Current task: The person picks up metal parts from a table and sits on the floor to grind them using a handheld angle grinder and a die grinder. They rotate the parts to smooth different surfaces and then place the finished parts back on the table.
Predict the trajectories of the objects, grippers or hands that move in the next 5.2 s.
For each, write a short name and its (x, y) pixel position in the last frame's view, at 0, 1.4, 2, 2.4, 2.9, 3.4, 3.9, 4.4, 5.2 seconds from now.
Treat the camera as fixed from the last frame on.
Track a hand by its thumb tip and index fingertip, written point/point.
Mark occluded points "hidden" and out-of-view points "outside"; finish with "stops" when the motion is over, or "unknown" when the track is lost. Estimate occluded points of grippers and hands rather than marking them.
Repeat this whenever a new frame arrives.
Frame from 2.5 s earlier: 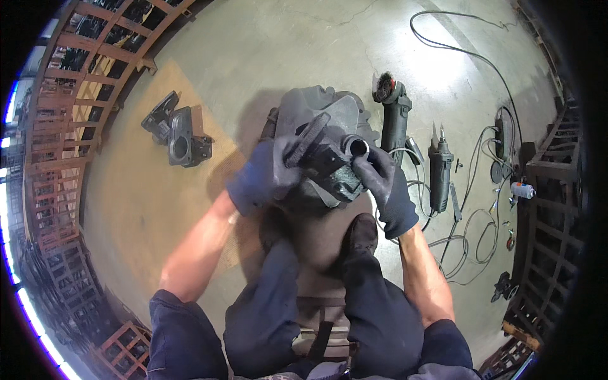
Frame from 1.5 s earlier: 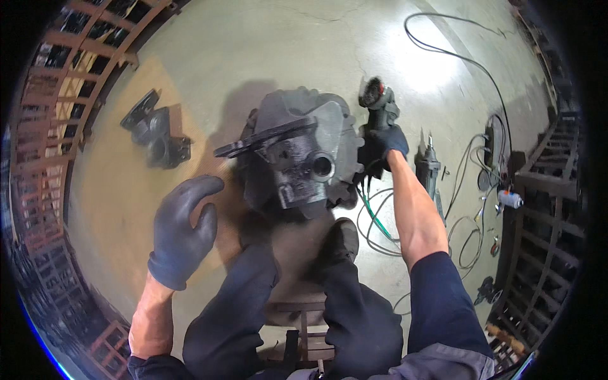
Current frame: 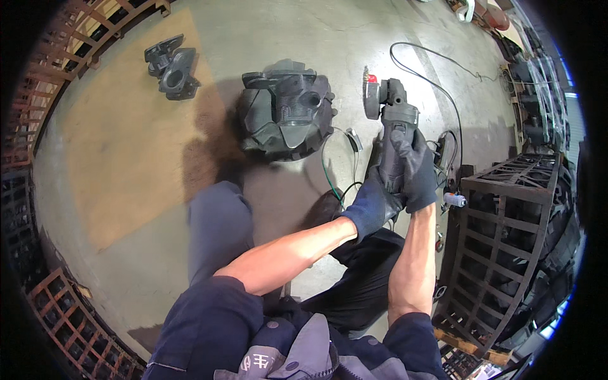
angle grinder with wire brush: (396, 128) (346, 121) (343, 118) (343, 118) (341, 115) (339, 113) (338, 115) (336, 115) (349, 123)
left hand: (405, 195)/(390, 173) (383, 180)/(387, 169) (381, 176)/(385, 163) (382, 179)/(386, 163) (383, 176)/(387, 163) (380, 171)/(385, 161) (382, 176)/(384, 162) (379, 174)/(382, 164) (385, 184)/(388, 172)
right hand: (397, 133)/(399, 128) (347, 142)/(360, 126) (347, 139)/(358, 125) (347, 139)/(359, 124) (346, 140)/(360, 119) (345, 138)/(357, 119) (344, 139)/(357, 123) (343, 139)/(355, 122) (353, 146)/(367, 129)

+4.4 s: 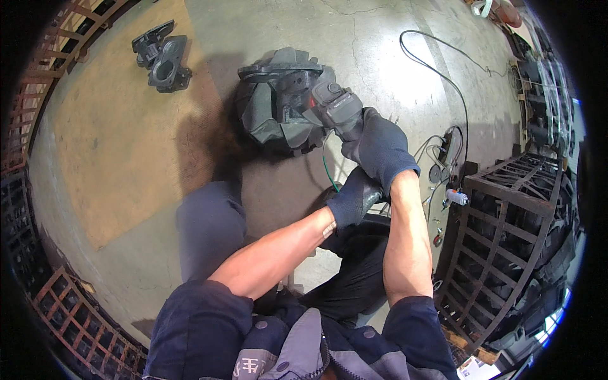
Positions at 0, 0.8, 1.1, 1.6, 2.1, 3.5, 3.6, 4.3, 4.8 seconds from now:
angle grinder with wire brush: (345, 115) (358, 125) (365, 124) (363, 121) (380, 129) (435, 133) (421, 127) (373, 93) (372, 94)
left hand: (388, 183)/(390, 172) (393, 193)/(397, 179) (395, 195)/(400, 182) (386, 187)/(393, 178) (404, 196)/(408, 182) (419, 186)/(414, 170) (405, 178)/(398, 161) (371, 119)/(361, 111) (371, 126)/(367, 115)
right hand: (352, 147)/(366, 126) (362, 153)/(377, 134) (367, 153)/(381, 134) (361, 146)/(376, 129) (378, 153)/(390, 139) (442, 138)/(432, 127) (410, 142)/(413, 130) (393, 160)/(398, 160) (380, 151)/(380, 151)

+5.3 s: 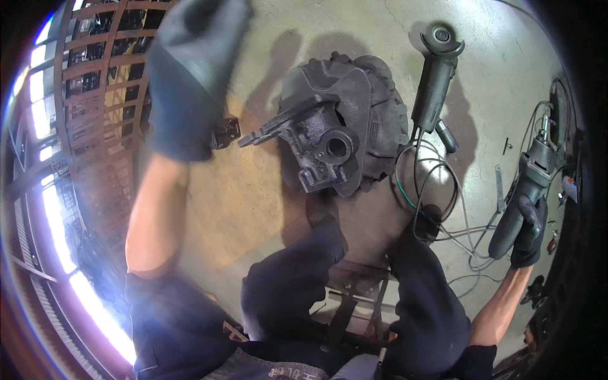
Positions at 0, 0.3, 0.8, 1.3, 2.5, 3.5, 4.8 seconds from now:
straight electric die grinder: (528, 188) hidden (337, 361) (305, 268) (325, 241) (318, 224) (309, 203)
left hand: (261, 25)/(260, 5) (485, 329)/(469, 245) (367, 364)/(366, 334) (331, 287)/(333, 289) (345, 273)/(347, 273) (326, 279)/(334, 278) (330, 226)/(336, 253)
right hand: (523, 201)/(519, 185) (509, 249)/(494, 218) (390, 273)/(339, 268) (352, 210)/(325, 201) (363, 197)/(334, 201) (358, 201)/(332, 190) (373, 183)/(332, 185)

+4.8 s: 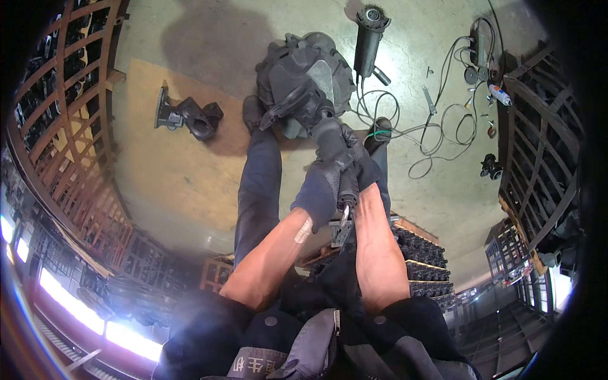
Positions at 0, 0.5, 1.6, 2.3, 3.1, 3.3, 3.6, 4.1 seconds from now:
dark cast metal part with flange and round port: (304, 107) (304, 107) (309, 109) (313, 105) (313, 107) (321, 113) (320, 116) (324, 111)
straight electric die grinder: (333, 152) (382, 193) (407, 99) (394, 95) stops
small pneumatic tool with hose: (381, 76) (381, 76) (381, 76) (379, 68) (374, 64) (379, 60) (373, 62) (392, 65)
left hand: (343, 158)/(345, 167) (393, 209)/(379, 192) (287, 97)/(287, 88) (300, 86)/(297, 78) (289, 96)/(288, 86) (298, 100)/(293, 97) (294, 106)/(291, 102) (299, 99)/(297, 93)
right hand: (345, 127)/(324, 134) (390, 167)/(367, 168) (408, 78)/(411, 73) (378, 72)/(382, 67) (377, 77)/(379, 73) (375, 74)/(380, 71) (366, 63)/(374, 70) (383, 67)/(384, 69)

